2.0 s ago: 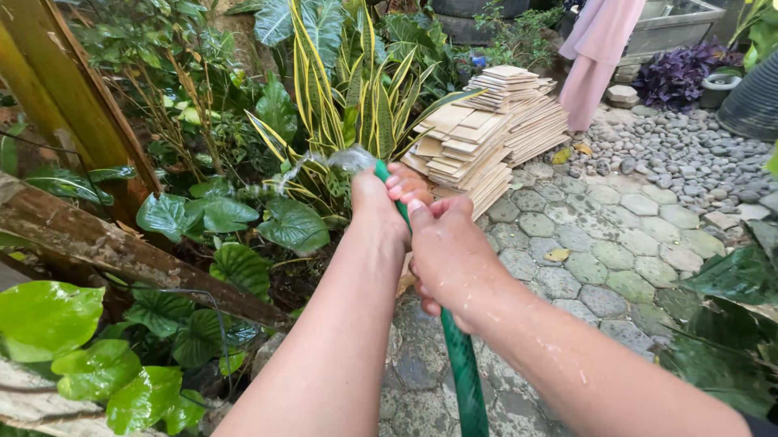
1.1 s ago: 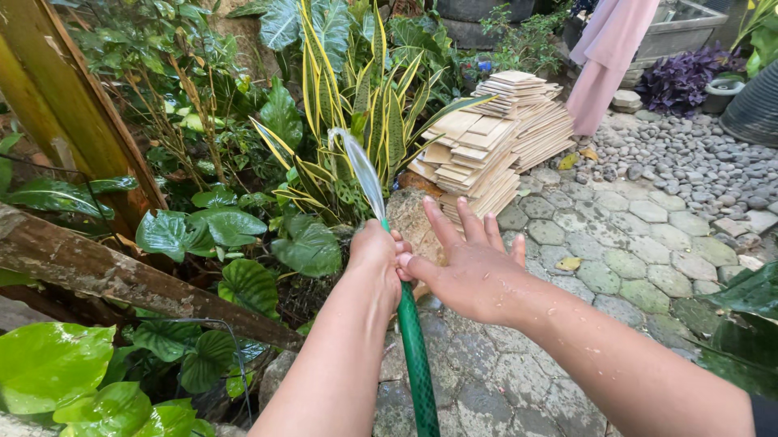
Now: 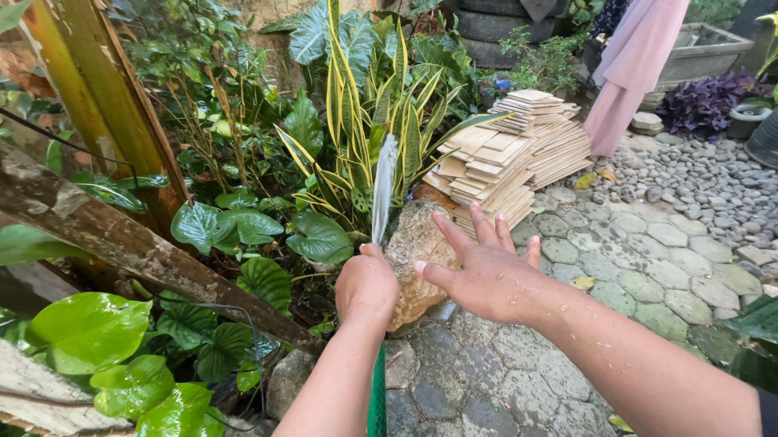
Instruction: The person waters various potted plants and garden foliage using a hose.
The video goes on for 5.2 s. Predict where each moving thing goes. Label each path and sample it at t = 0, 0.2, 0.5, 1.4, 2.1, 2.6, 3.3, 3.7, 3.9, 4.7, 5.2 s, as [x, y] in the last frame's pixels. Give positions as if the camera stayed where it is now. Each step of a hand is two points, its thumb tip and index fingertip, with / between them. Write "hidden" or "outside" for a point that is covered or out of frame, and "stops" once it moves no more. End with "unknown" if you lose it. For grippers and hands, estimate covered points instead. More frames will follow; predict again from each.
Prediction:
green garden hose: [378, 370] [381, 369] [382, 365] [417, 338] [427, 332] [413, 334] [406, 335] [403, 328] [403, 326] [398, 324] [406, 314]
left hand: [363, 244]/[375, 274] [366, 243]/[378, 275] [365, 246]/[390, 289] [395, 224]/[413, 245] [392, 217]/[413, 236] [376, 220]/[396, 239] [371, 223]/[393, 244] [356, 213]/[381, 239] [354, 213]/[381, 238] [365, 220]/[384, 237] [369, 202]/[390, 225]
right hand: [416, 269]/[441, 214] [416, 269]/[441, 212] [416, 271]/[439, 216] [437, 265]/[458, 224] [445, 265]/[462, 225] [437, 273]/[453, 233] [428, 280]/[444, 239] [428, 276]/[445, 235] [427, 275]/[444, 239] [417, 280]/[435, 249] [428, 284]/[447, 255]

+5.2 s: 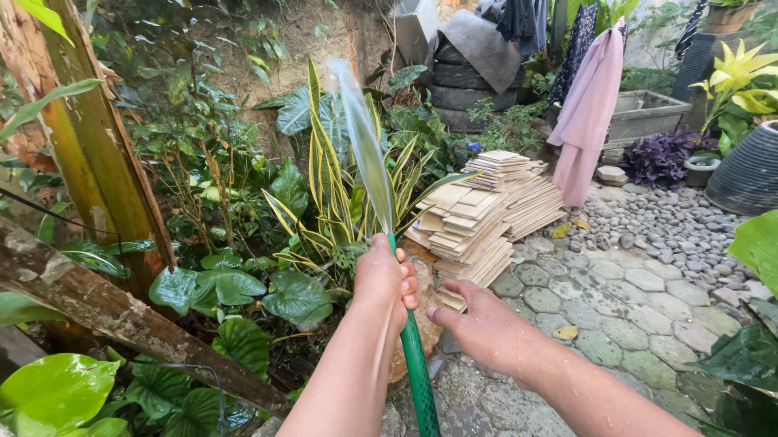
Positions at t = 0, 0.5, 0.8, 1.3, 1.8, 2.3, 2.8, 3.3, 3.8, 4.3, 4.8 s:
green garden hose: [412, 342] [411, 348] [414, 352] [493, 343] [522, 352] [442, 352] [443, 359] [585, 390] outside outside outside
left hand: [379, 235]/[397, 256] [390, 241]/[405, 262] [398, 248]/[415, 273] [480, 223]/[498, 250] [514, 237]/[532, 264] [411, 257]/[427, 275] [423, 264]/[438, 280] [586, 284]/[601, 304] outside outside outside
right hand: [432, 310]/[452, 286] [432, 315]/[450, 290] [438, 322]/[458, 294] [520, 327]/[543, 304] [574, 341]/[595, 321] [502, 338]/[517, 315] [480, 334]/[494, 314] [617, 331]/[597, 324] outside outside outside

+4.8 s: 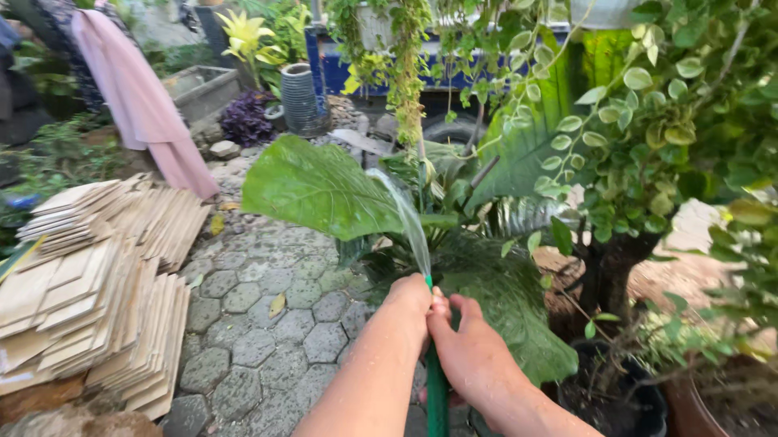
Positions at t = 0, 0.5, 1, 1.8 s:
green garden hose: [435, 368] outside [584, 412] outside
left hand: [423, 281]/[432, 289] [472, 301]/[487, 316] [569, 318]/[600, 343] [700, 346]/[706, 374]
right hand: [429, 302]/[451, 302] [473, 328]/[478, 327] [576, 282]/[572, 283] [638, 256]/[644, 298]

